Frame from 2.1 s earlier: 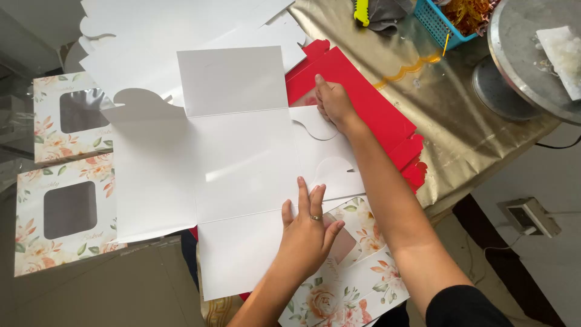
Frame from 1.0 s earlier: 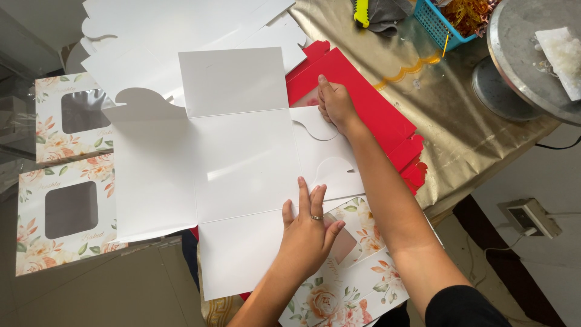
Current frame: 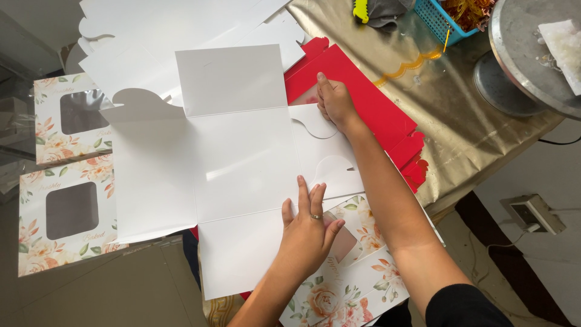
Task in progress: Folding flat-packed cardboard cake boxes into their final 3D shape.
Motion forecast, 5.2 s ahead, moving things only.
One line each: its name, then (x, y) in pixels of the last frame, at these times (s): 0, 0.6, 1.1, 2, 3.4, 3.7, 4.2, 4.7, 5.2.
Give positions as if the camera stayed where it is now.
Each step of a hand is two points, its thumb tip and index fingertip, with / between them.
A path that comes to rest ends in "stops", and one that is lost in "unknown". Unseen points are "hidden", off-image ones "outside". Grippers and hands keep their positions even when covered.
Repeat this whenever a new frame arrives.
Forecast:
right hand: (321, 73)/(326, 96) (319, 73)/(326, 98) (293, 91)/(305, 114) (281, 99)/(302, 116) (370, 61)/(365, 87) (312, 71)/(308, 96) (275, 109)/(305, 116) (317, 68)/(315, 98) (303, 82)/(318, 106)

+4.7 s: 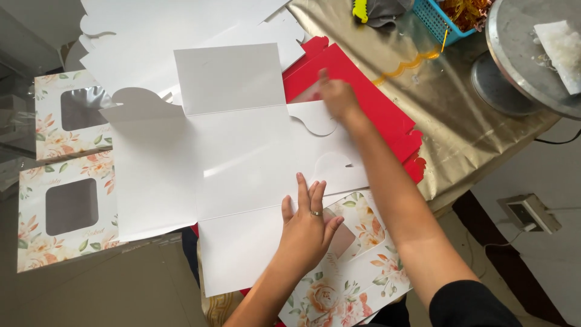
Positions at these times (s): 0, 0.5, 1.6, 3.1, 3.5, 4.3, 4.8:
right hand: (321, 69)/(318, 99) (308, 83)/(321, 107) (292, 89)/(313, 106) (289, 102)/(309, 104) (310, 114)/(309, 112) (286, 105)/(307, 103) (297, 102)/(312, 111)

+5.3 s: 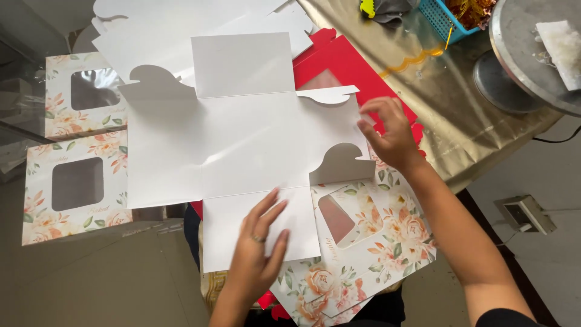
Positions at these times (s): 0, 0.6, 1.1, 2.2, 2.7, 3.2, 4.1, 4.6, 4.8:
white cardboard cake box base: (252, 143) (251, 141) (254, 142) (256, 137) (247, 137) (227, 146) stops
left hand: (287, 233)/(285, 202) (257, 258)/(254, 236) (265, 145)/(257, 140) (267, 133)/(272, 114) unknown
right hand: (359, 123)/(365, 114) (364, 198)/(360, 196) (366, 204)/(366, 207) (374, 200)/(363, 199) (370, 227)/(350, 223) (234, 317)/(210, 275) (226, 311)/(199, 281) (235, 303)/(208, 267) (242, 284)/(227, 263)

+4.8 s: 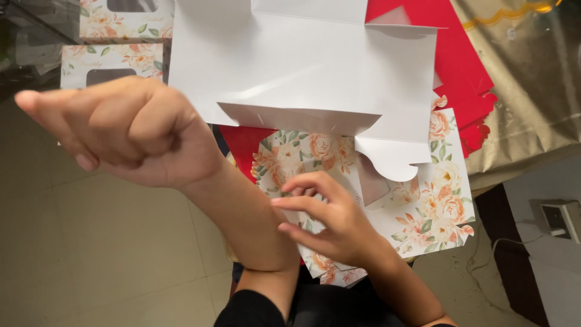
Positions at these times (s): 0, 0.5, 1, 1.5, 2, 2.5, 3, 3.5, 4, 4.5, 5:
white cardboard cake box base: (304, 74) (324, 76) (327, 86) (328, 80) (322, 83) (325, 75) (324, 72) (324, 71) (326, 69) (327, 72) (335, 81)
left hand: outside/(94, 127) (322, 95)/(315, 85) (334, 98)/(325, 93) (347, 112)/(341, 102) (332, 97)/(325, 74) (347, 115)/(346, 98) (357, 123)/(367, 97) (353, 132)/(369, 107) (352, 136)/(373, 109) (348, 140)/(345, 132) (359, 151)/(367, 152)
right hand: (283, 227)/(276, 201) (417, 198)/(431, 160) (431, 158)/(439, 154) (410, 129)/(431, 124) (377, 132)/(405, 113) (359, 135)/(375, 109) (367, 130)/(381, 107) (371, 127)/(391, 109) (377, 125)/(391, 99) (375, 135)/(402, 105) (399, 157)/(405, 151)

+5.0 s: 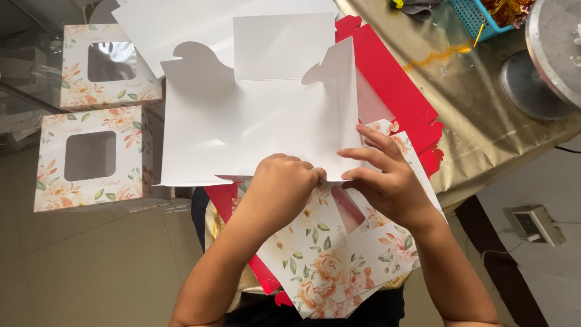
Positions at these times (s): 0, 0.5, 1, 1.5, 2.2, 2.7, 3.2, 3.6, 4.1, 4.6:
white cardboard cake box base: (280, 125) (284, 123) (283, 125) (316, 129) (316, 131) (324, 129) (313, 130) (314, 125) (321, 127) (330, 125)
left hand: (311, 182)/(318, 182) (309, 176)/(311, 174) (309, 173)/(312, 170) (220, 196)/(204, 167) (259, 201)/(255, 198) (305, 188)/(298, 180) (276, 182)/(260, 183) (299, 193)/(293, 195) (311, 184)/(304, 190) (317, 177)/(299, 172)
right hand: (347, 183)/(349, 177) (330, 176)/(335, 173) (330, 177)/(332, 171) (380, 171)/(382, 148) (316, 175)/(331, 171) (317, 187)/(326, 182) (322, 194)/(320, 180) (314, 192)/(318, 179) (311, 177)/(324, 177) (328, 180)/(325, 173)

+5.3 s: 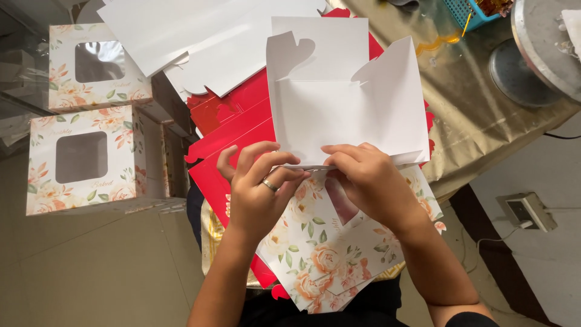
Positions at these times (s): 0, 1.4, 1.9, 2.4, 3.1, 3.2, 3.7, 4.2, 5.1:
white cardboard cake box base: (324, 122) (319, 124) (320, 123) (320, 122) (316, 123) (316, 123) (321, 124) (319, 128) (314, 130)
left hand: (305, 174)/(299, 175) (296, 173)/(288, 171) (278, 164)/(282, 159) (325, 182)/(337, 164) (323, 177)/(338, 177) (323, 177)/(337, 177) (350, 208)/(355, 180) (264, 219)/(232, 194) (222, 173)/(169, 142)
right hand: (332, 175)/(330, 166) (336, 180)/(331, 166) (388, 185)/(395, 154) (377, 183)/(383, 176) (375, 185)/(364, 181) (375, 184)/(364, 182) (354, 202)/(354, 198) (436, 145)/(439, 126) (340, 254)/(342, 211)

